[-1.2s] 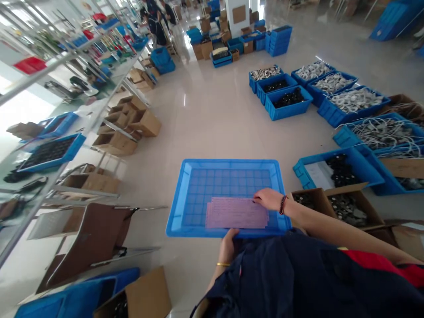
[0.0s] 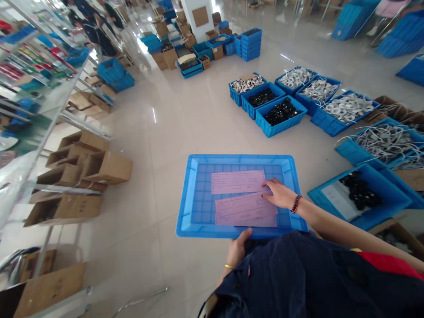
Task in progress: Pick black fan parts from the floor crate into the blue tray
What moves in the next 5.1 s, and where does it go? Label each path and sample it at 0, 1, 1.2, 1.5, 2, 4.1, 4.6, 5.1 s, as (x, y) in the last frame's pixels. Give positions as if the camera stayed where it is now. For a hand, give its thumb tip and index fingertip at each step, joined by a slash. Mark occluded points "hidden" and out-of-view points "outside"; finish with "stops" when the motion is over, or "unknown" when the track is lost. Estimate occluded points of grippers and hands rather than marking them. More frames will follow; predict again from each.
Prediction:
blue plastic tray: (240, 195) (228, 152) (225, 145) (222, 134) (220, 120) (226, 107) (227, 107) (221, 105)
pink paper slip: (238, 182) (227, 146) (225, 138) (223, 127) (221, 117) (227, 102) (227, 103) (221, 100)
pink paper slip: (246, 211) (229, 162) (227, 154) (222, 142) (220, 128) (222, 114) (224, 115) (221, 111)
right hand: (265, 193)/(262, 186) (248, 146)/(247, 142) (243, 137)/(243, 132) (241, 124)/(241, 120) (237, 121)/(239, 118) (246, 115)/(249, 115) (249, 112)/(251, 113) (250, 111)/(251, 112)

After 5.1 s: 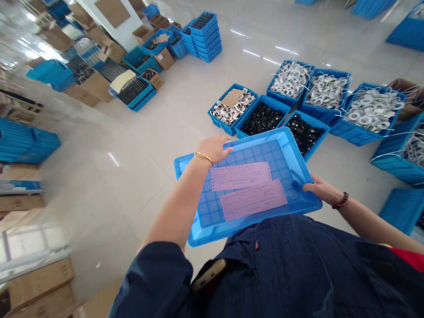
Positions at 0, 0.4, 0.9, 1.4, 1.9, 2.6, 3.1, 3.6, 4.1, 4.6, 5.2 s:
pink paper slip: (240, 176) (242, 178) (244, 178) (244, 180) (244, 179) (247, 183) (246, 180) stops
pink paper slip: (253, 201) (256, 201) (259, 203) (260, 203) (259, 204) (260, 208) (259, 205) stops
left hand: (231, 148)/(229, 141) (232, 152)/(230, 150) (234, 152)/(234, 149) stops
right hand: (301, 189)/(289, 175) (304, 174)/(307, 159) (280, 189)/(279, 179) (279, 182)/(281, 183) (282, 182)/(273, 184) (267, 169)/(269, 173) (264, 165)/(264, 167) (261, 162)/(261, 161) (278, 183)/(276, 177) (277, 187)/(278, 189) (267, 162)/(265, 164)

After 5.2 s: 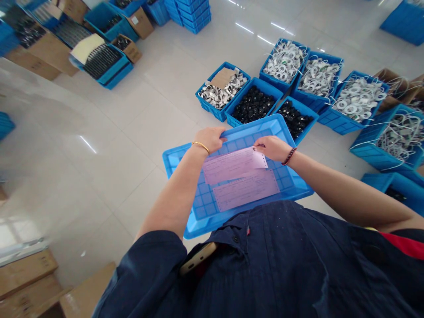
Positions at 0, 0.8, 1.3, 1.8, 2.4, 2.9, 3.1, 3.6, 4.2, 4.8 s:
pink paper slip: (234, 164) (232, 163) (233, 162) (233, 162) (236, 163) (238, 161) (237, 159) (220, 165) stops
right hand: (256, 148)/(253, 151) (265, 174)/(266, 175) (267, 180)/(269, 182) (260, 164)/(260, 156) (256, 152)/(256, 148) (257, 147)/(257, 146) (258, 144)/(256, 140) (244, 151)/(243, 140) (263, 150)/(262, 146) (249, 152)/(249, 145)

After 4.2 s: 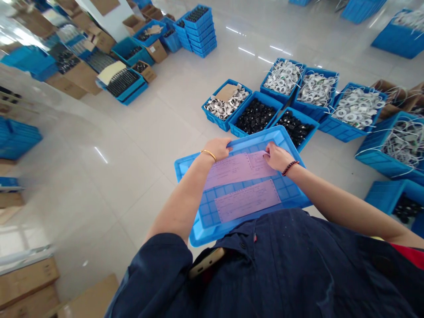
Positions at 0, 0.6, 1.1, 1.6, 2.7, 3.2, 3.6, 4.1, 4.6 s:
blue plastic tray: (241, 184) (242, 184) (243, 184) (242, 182) (249, 179) stops
pink paper slip: (225, 170) (227, 171) (233, 172) (237, 179) (238, 173) stops
pink paper slip: (248, 201) (247, 199) (248, 200) (248, 202) (243, 200) (253, 197) (253, 196) (253, 193) (255, 193)
right hand: (266, 156)/(265, 152) (252, 158)/(252, 152) (242, 162)/(246, 155) (256, 171)/(256, 172) (252, 185)/(251, 183) (267, 186)/(268, 187) (269, 185)/(269, 188) (275, 188)/(270, 182) (278, 184)/(273, 176)

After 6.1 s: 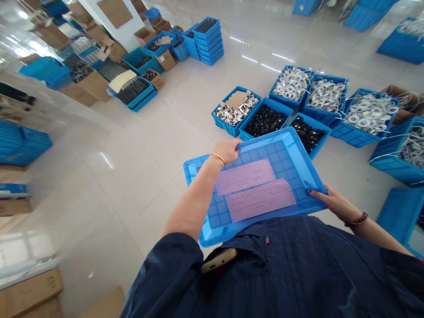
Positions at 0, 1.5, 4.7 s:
blue plastic tray: (254, 185) (207, 161) (233, 156)
pink paper slip: (245, 177) (199, 159) (231, 150)
pink paper slip: (260, 201) (219, 173) (241, 159)
left hand: (238, 151)/(239, 148) (189, 139)/(180, 142) (219, 161)/(214, 162)
right hand: (306, 190)/(303, 183) (254, 160)/(245, 154) (263, 126)/(262, 125)

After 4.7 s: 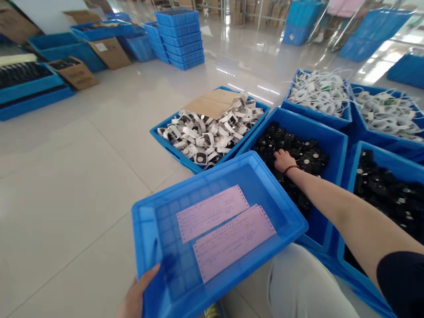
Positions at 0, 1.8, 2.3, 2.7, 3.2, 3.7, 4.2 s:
blue plastic tray: (215, 231) hidden hidden (224, 234) (240, 224) (238, 224) (242, 220)
pink paper slip: (212, 213) hidden hidden (220, 208) (225, 206) (225, 199) (217, 205)
pink paper slip: (235, 241) hidden hidden (241, 240) (247, 237) (247, 242) (243, 245)
handful of black fan parts: (279, 163) hidden hidden (173, 228) (178, 228) (178, 241) (180, 241)
handful of black fan parts: hidden hidden (303, 158) (285, 161) (245, 169) (177, 210) (184, 208)
right hand: (276, 159)/(272, 157) (283, 165)/(278, 151) (296, 165)/(296, 155) unknown

